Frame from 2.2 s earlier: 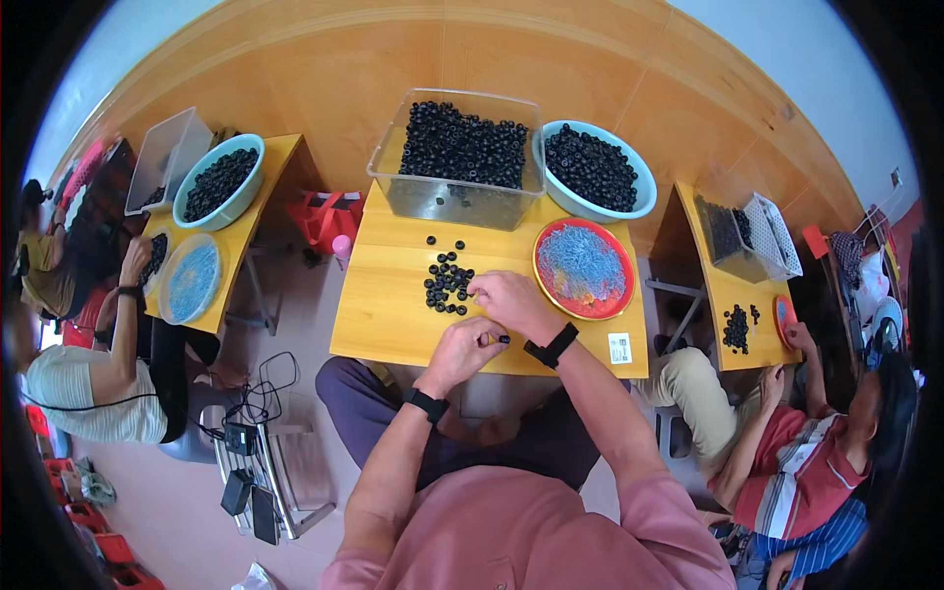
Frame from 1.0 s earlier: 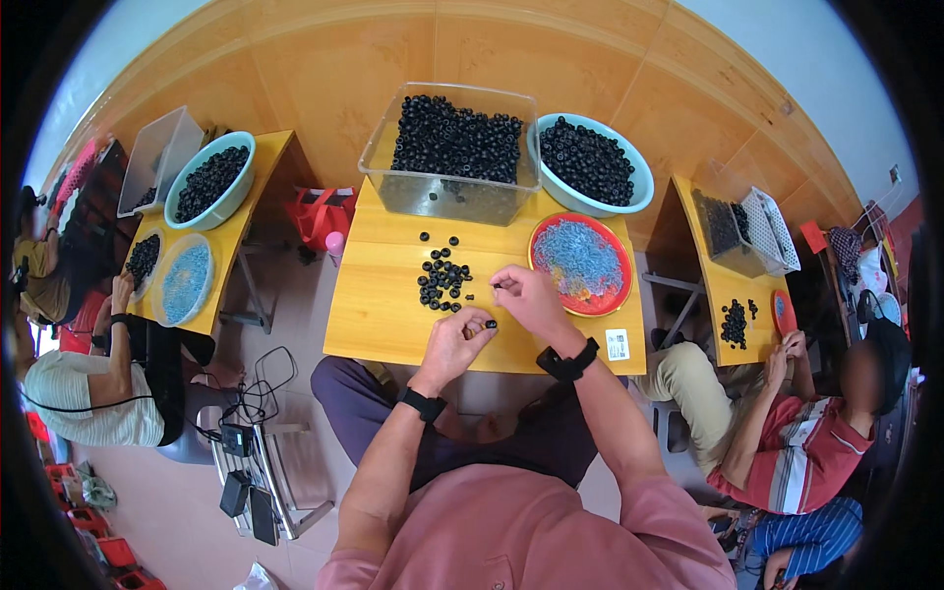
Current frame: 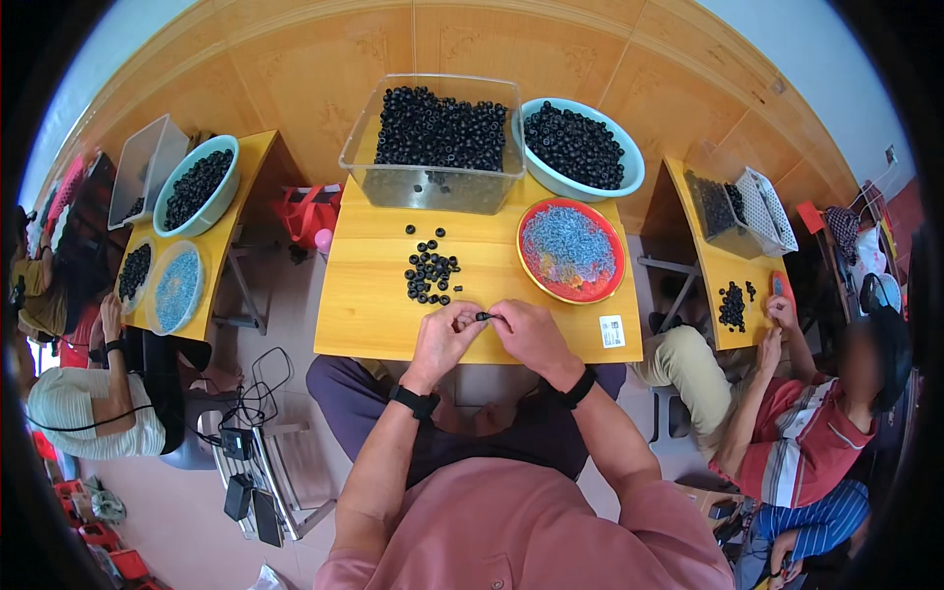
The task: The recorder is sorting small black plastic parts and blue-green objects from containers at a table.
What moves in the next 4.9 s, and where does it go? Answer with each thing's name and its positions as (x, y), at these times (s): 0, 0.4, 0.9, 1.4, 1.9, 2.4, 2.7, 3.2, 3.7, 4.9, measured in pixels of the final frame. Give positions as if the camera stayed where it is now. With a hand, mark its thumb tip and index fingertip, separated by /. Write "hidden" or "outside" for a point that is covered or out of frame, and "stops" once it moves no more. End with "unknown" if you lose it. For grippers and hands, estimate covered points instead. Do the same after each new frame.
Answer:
black plastic wheel: (481, 316) (482, 318) (480, 316) (480, 317) (476, 312) (480, 318) (485, 321) (482, 335) (484, 328) hidden
left hand: (483, 322)/(477, 311) (484, 324)/(478, 312) (482, 323)/(478, 311) (482, 325)/(476, 316) (477, 318)/(473, 315) (486, 326)/(475, 311) (494, 330)/(481, 315) (497, 338)/(480, 330) (495, 334)/(485, 325) (488, 328)/(482, 327)
right hand: (494, 319)/(496, 314) (494, 318)/(493, 315) (496, 316)/(494, 311) (493, 314)/(491, 313) (485, 314)/(481, 313) (485, 313)/(488, 304) (489, 323)/(491, 318) (485, 328)/(489, 327) (490, 323)/(491, 322) (584, 210)/(581, 191)

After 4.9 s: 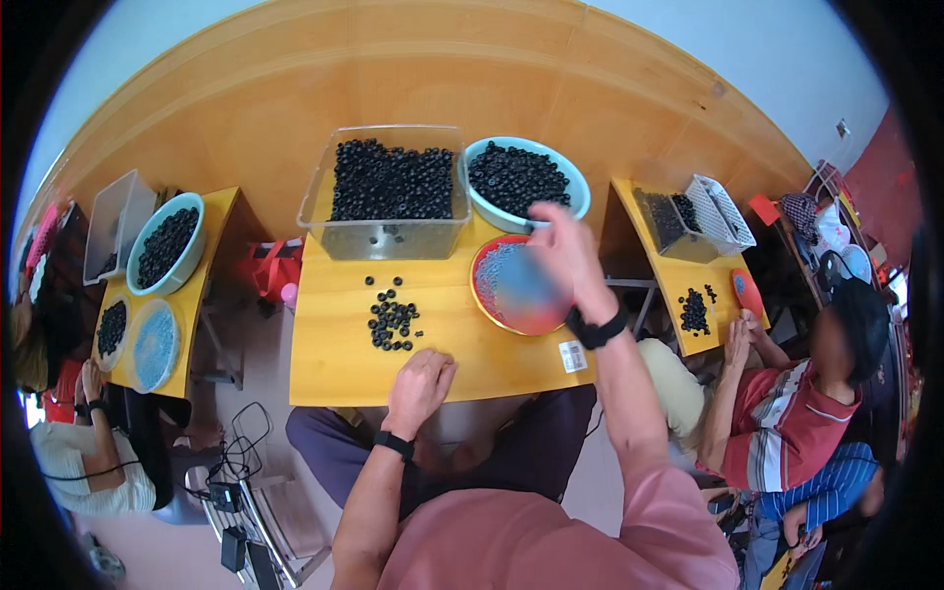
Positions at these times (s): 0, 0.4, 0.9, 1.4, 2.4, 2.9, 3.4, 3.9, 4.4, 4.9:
black plastic wheel: hidden hidden (427, 309) (440, 350) (438, 358) (432, 359) (436, 358) (437, 354) (444, 357) (447, 359)
small blue pin: hidden hidden hidden hidden hidden (510, 323) (446, 358) (450, 358) stops
left hand: (454, 367)/(448, 366) (460, 371)/(447, 380) (450, 360)/(442, 359) (440, 360)/(433, 349) (443, 363)/(436, 354) (436, 361)/(436, 353) (437, 362)/(436, 352) (439, 360)/(437, 349) (445, 364)/(444, 352) (446, 368)/(444, 355)
right hand: (534, 246)/(530, 227) (440, 311)/(433, 300) (431, 312)/(431, 306) (444, 353)/(442, 343) (533, 312)/(531, 310) (514, 321)/(512, 317) (454, 358)/(454, 352) (455, 361)/(457, 347) (458, 359)/(461, 352) (459, 360)/(461, 356)

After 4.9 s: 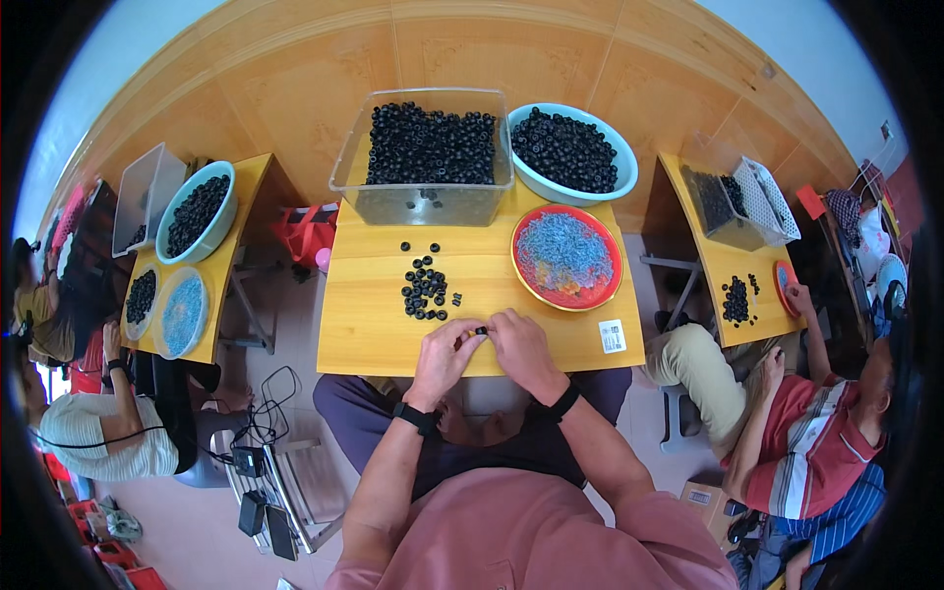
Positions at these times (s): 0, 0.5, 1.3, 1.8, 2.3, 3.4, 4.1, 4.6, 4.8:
small black plastic insert: (456, 302) (456, 302) (457, 300) (485, 303) (486, 324) hidden hidden hidden hidden
left hand: (479, 340)/(478, 326) (477, 337)/(477, 324) (488, 345)/(485, 335) (487, 338)/(481, 326) (480, 333)/(475, 322) (480, 336)/(473, 331) (488, 338)/(478, 325) (497, 350)/(480, 340) (495, 352)/(478, 343)
right hand: (493, 332)/(495, 328) (492, 332)/(490, 328) (467, 296)/(465, 293) (490, 305)/(491, 300) (493, 328)/(494, 317) (487, 324)/(485, 326) (487, 326)/(491, 316) (482, 340)/(487, 339) (479, 341)/(484, 338)

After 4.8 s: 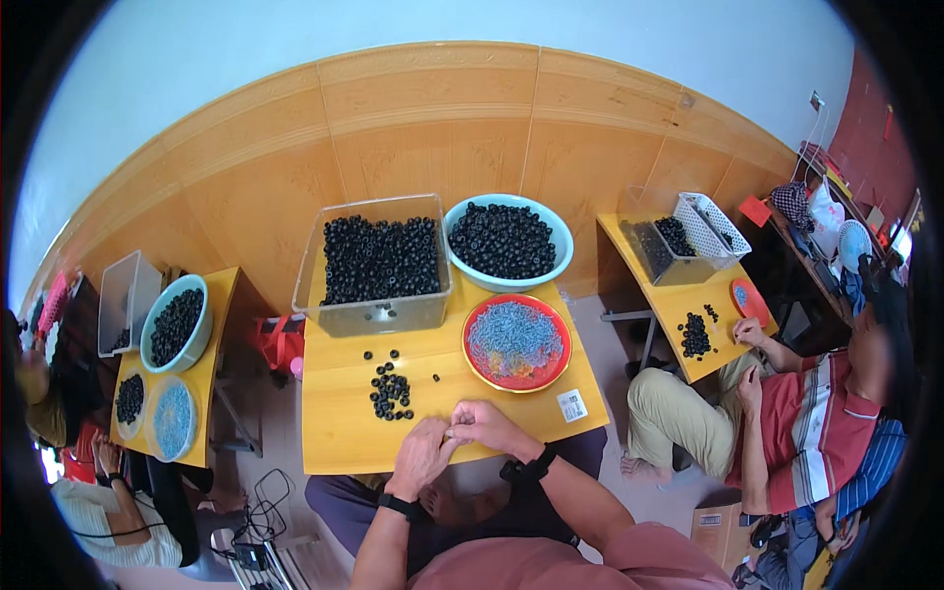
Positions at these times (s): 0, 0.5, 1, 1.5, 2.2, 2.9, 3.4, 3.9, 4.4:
black plastic wheel: hidden hidden hidden (415, 409) (446, 425) stops
small blue pin: hidden hidden hidden hidden hidden hidden (485, 404) (450, 424) (453, 419)
left hand: (464, 439)/(448, 433) (463, 436)/(447, 429) (461, 432)/(449, 437) (452, 436)/(443, 450) (450, 431)/(441, 423) stops
right hand: (448, 431)/(452, 428) (453, 427)/(451, 424) (506, 291)/(504, 269) (420, 412)/(416, 404) (458, 413)/(458, 407) (523, 364)/(522, 364) (485, 396)/(482, 389) (454, 424)/(462, 419) (457, 419)/(462, 413)

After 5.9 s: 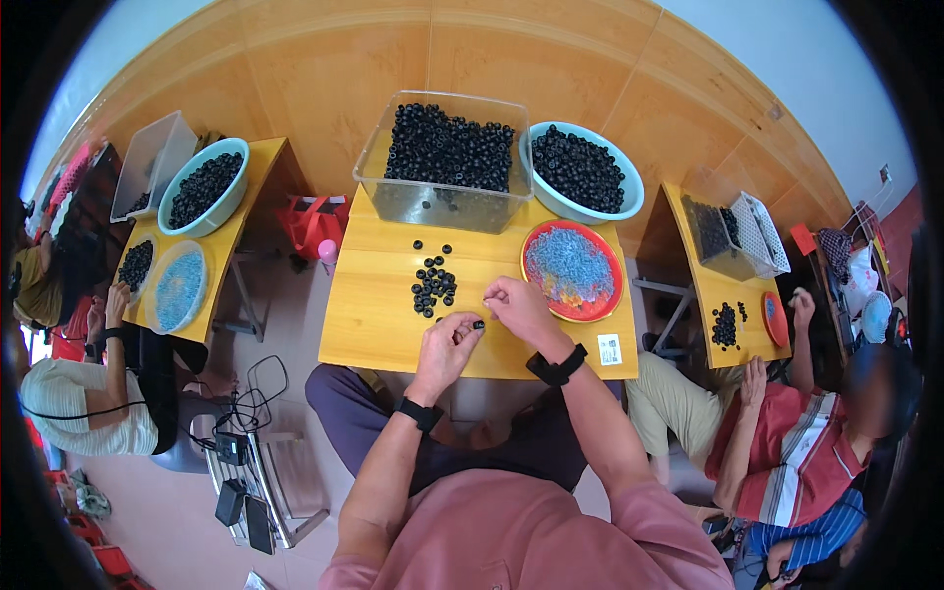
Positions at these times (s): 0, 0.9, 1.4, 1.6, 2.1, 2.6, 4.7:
small black plastic insert: (485, 301) (489, 327) hidden hidden hidden hidden hidden
left hand: (479, 331)/(476, 321) (482, 335)/(476, 326) (483, 336)/(477, 330) (483, 336)/(478, 331) (478, 329)/(472, 325) (491, 342)/(482, 324) (495, 351)/(486, 348)
right hand: (490, 302)/(490, 299) (494, 329)/(490, 324) (494, 326)/(490, 324) (493, 326)/(489, 324) (487, 330)/(482, 324) (490, 330)/(492, 324) outside

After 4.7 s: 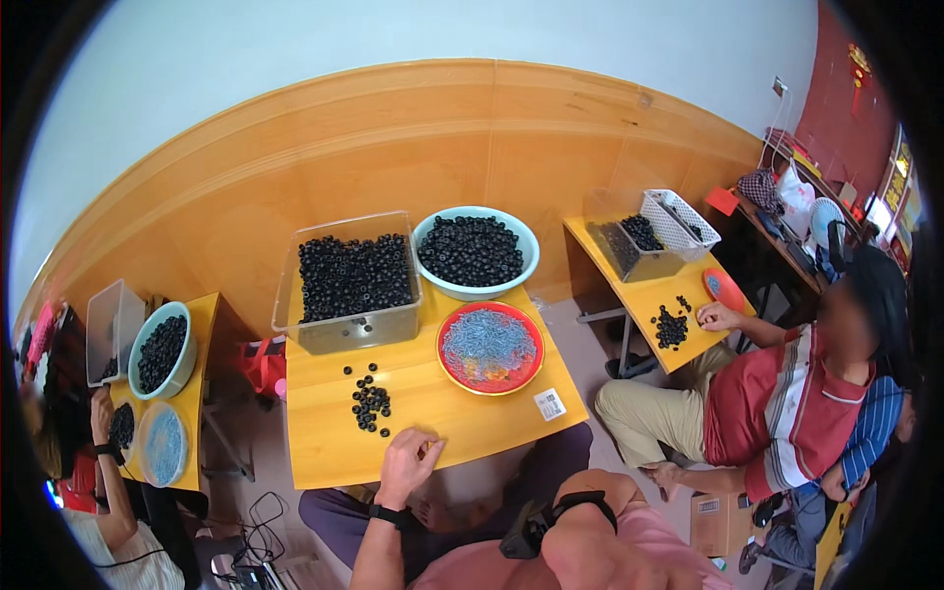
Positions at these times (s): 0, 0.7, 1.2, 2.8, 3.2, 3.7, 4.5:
black plastic wheel: (385, 432) (385, 432) (385, 432) (366, 425) (380, 416) (391, 419) (395, 420)
left hand: (442, 443)/(434, 442) (439, 445)/(431, 446) (407, 439)/(402, 439) (362, 426)/(361, 420) (380, 421)/(376, 418) (396, 423)/(391, 413) (401, 422)/(395, 414)
right hand: outside outside (422, 437)/(423, 424) (422, 428)/(417, 425) (421, 435)/(417, 430) (470, 362)/(465, 361) (494, 347)/(489, 339)

